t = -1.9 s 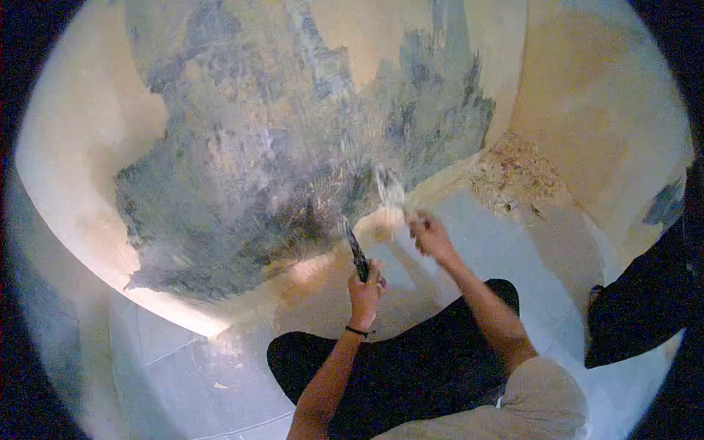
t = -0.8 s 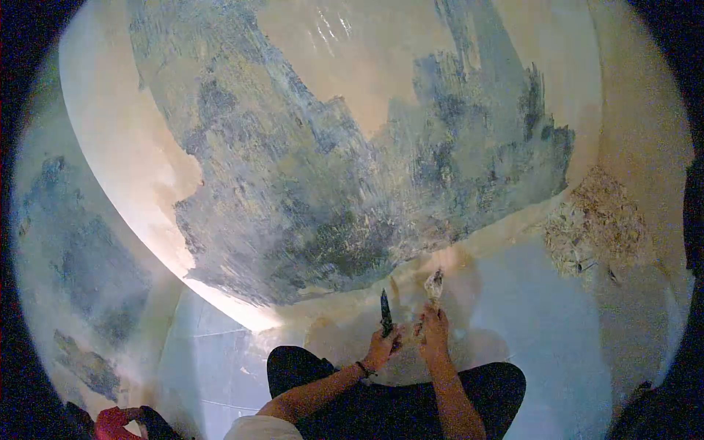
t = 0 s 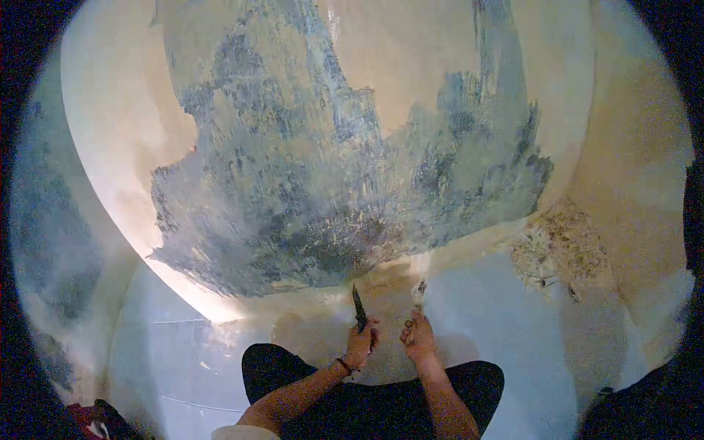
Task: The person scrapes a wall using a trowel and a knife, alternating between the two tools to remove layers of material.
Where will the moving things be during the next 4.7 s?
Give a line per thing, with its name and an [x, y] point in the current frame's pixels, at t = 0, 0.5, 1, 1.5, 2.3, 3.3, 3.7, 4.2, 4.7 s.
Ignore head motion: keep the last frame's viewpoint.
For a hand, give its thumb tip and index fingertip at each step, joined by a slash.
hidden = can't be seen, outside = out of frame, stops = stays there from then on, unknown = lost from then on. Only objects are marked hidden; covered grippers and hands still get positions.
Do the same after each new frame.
paint-crusted pointed trowel: [417, 306] [380, 170] [360, 154] [361, 165] [344, 152] [334, 120] [337, 120] [333, 118] [312, 65]
black knife: [360, 310] [356, 309] [349, 307] [348, 308] [350, 305] [347, 310] stops
left hand: [372, 321]/[377, 324] [368, 316]/[375, 324] [361, 311]/[370, 318] [359, 311]/[367, 318] [363, 312]/[371, 320] [358, 316]/[366, 324] stops
right hand: [415, 312]/[415, 315] [392, 219]/[405, 183] [370, 192]/[387, 164] [371, 198]/[388, 172] [354, 176]/[373, 157] [341, 148]/[371, 127] [344, 146]/[372, 127] [345, 133]/[370, 114] [321, 89]/[348, 72]

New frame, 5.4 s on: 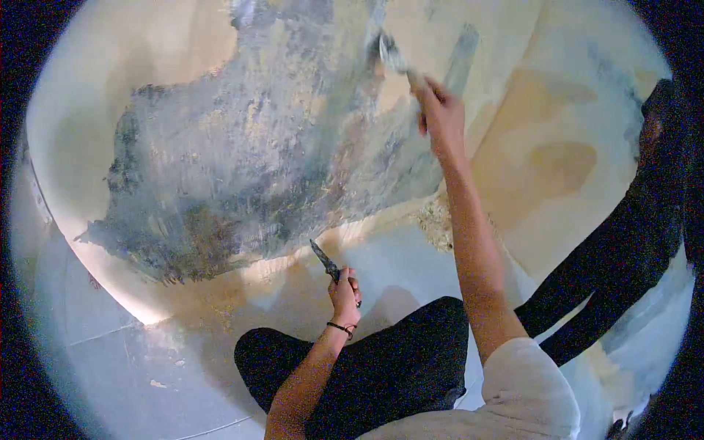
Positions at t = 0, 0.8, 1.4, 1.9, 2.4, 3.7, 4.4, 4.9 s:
paint-crusted pointed trowel: [404, 71] [384, 243] [379, 268] [371, 271] [366, 275] [357, 237] [421, 64] [451, 54]
black knife: [330, 266] [336, 266] [338, 293] [346, 301] [353, 301] [351, 263] [400, 59] [444, 40]
left hand: [345, 267]/[352, 274] [353, 273]/[355, 278] [342, 302]/[334, 300] [342, 318]/[340, 307] [350, 315]/[342, 310] [370, 264]/[367, 268] [416, 77]/[401, 83] [453, 59]/[443, 63]
right hand: [423, 91]/[424, 86] [396, 265]/[397, 256] [387, 273]/[382, 274] [380, 279]/[374, 280] [376, 281]/[370, 282] [399, 271]/[385, 260] [390, 267]/[379, 268] [385, 272]/[380, 271]

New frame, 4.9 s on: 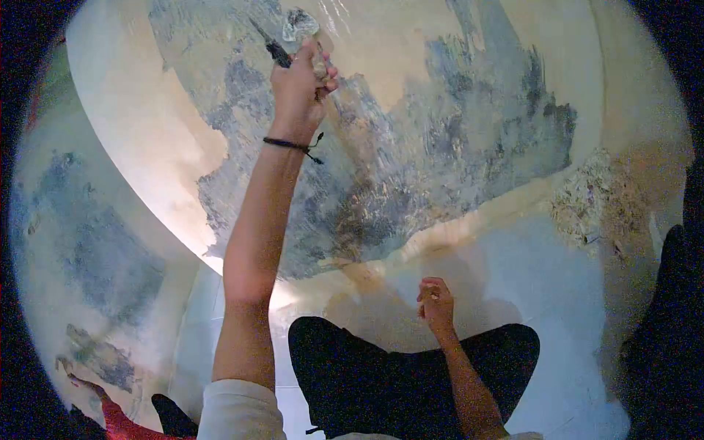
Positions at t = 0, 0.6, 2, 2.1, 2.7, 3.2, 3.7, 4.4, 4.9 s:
paint-crusted pointed trowel: [308, 40] [312, 49] [411, 266] [409, 257] [366, 131] [359, 145] [391, 179] [400, 179] [379, 145]
black knife: [274, 48] [276, 54] [397, 288] [392, 287] [355, 276] [353, 275] [352, 275] [357, 275] [363, 278]
left hand: [312, 43]/[317, 51] [310, 49]/[316, 55] [405, 299]/[400, 299] [396, 291]/[395, 292] [361, 284]/[367, 288] [358, 281]/[364, 285] [356, 281]/[361, 290] [364, 282]/[368, 289] [369, 285]/[373, 291]
right hand: [424, 285]/[424, 283] [423, 287]/[426, 281] [414, 296]/[412, 305] [411, 285]/[412, 295] [370, 156]/[396, 136] [363, 171]/[385, 149] [391, 193]/[412, 179] [402, 196]/[420, 185] [382, 164]/[400, 150]

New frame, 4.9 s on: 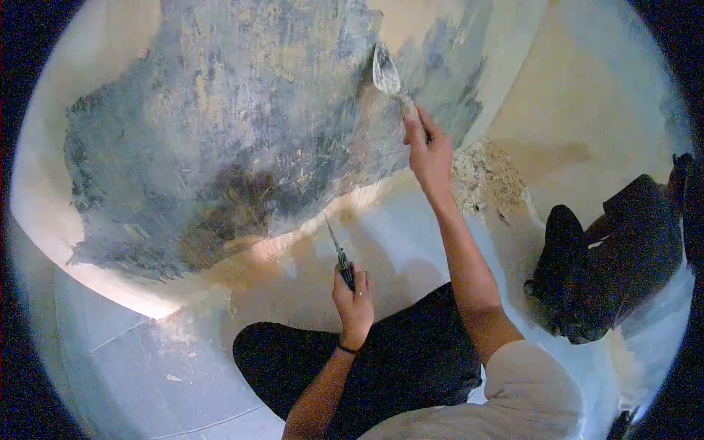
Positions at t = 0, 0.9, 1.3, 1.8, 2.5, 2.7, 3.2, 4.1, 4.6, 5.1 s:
paint-crusted pointed trowel: [399, 96] [403, 112] [402, 95] [406, 113] [411, 78] [398, 106] [403, 100] [406, 79] [399, 41] [400, 85]
left hand: [356, 265]/[359, 270] [358, 265]/[359, 269] [357, 266]/[361, 273] [367, 272]/[371, 281] [365, 271]/[369, 284] [363, 268]/[368, 282] [360, 271]/[367, 285] [365, 272]/[370, 285] [363, 271]/[367, 285] [355, 268]/[361, 283]
right hand: [411, 119]/[418, 109] [415, 134]/[423, 122] [414, 115]/[420, 109] [419, 141]/[425, 131] [426, 105]/[434, 94] [413, 122]/[422, 111] [420, 122]/[424, 111] [426, 96]/[432, 84] [417, 65]/[428, 54] [412, 108]/[422, 99]

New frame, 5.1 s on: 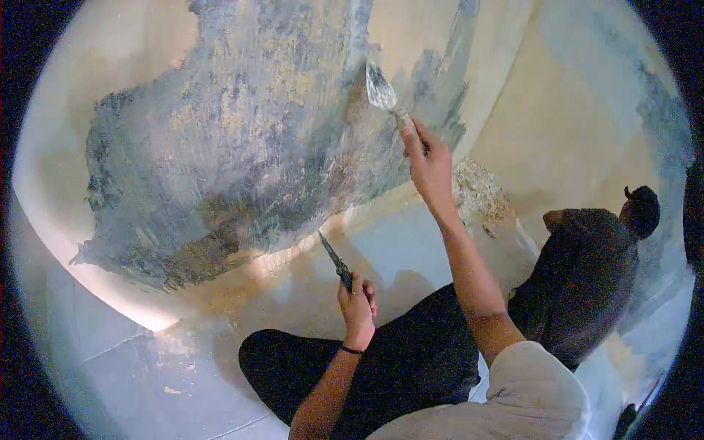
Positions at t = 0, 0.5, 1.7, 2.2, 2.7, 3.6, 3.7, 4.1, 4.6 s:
paint-crusted pointed trowel: [395, 111] [394, 81] [396, 103] [393, 76] [406, 28] [370, 241] [377, 269] [375, 261] [388, 254]
black knife: [341, 267] [336, 268] [337, 267] [336, 270] [337, 269] [343, 272] [352, 279] [346, 287] [355, 284]
left hand: [356, 272]/[362, 285] [353, 273]/[357, 285] [355, 272]/[358, 284] [354, 273]/[357, 287] [356, 274]/[360, 285] [356, 278]/[358, 287] [362, 279]/[364, 289] [353, 300]/[345, 293] [365, 299]/[354, 296]
right hand: [405, 129]/[412, 122] [406, 99]/[415, 92] [408, 122]/[412, 114] [404, 91]/[411, 86] [416, 41]/[421, 44] [383, 255]/[383, 257] [384, 280]/[384, 287] [381, 269]/[375, 277] [394, 266]/[389, 272]

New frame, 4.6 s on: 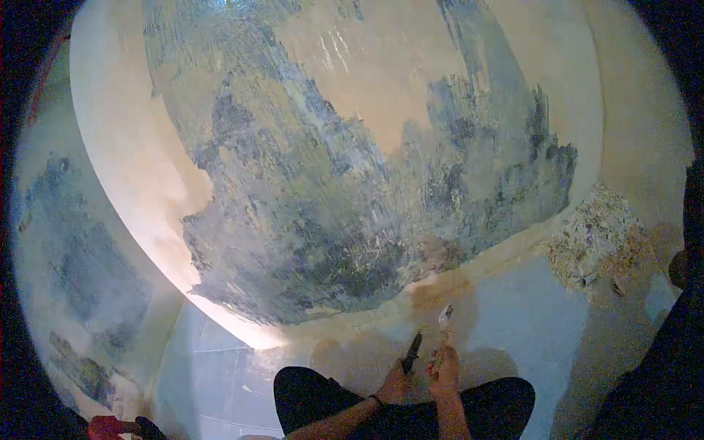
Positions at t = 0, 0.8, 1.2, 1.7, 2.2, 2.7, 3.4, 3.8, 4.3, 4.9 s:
paint-crusted pointed trowel: [444, 331] [398, 342] [371, 324] [368, 314] [350, 256] [318, 175] [313, 135] [308, 131] [309, 113] [308, 110]
black knife: [411, 354] [385, 352] [377, 352] [391, 352] [447, 341] [444, 343] [441, 344] [444, 348] stops
left hand: [415, 371]/[409, 366] [401, 360]/[404, 363] [391, 353]/[388, 346] [389, 353]/[387, 334] [368, 293]/[362, 281] [318, 186]/[330, 198] [313, 131]/[325, 143] [307, 126]/[320, 141] [313, 106]/[324, 114] [312, 102]/[324, 114]
right hand: [447, 346]/[441, 350] [404, 359]/[407, 349] [388, 380]/[393, 358] [381, 375]/[390, 354] [434, 350]/[432, 350] [431, 351]/[430, 352] [434, 351]/[430, 348] [434, 349]/[433, 355] stops

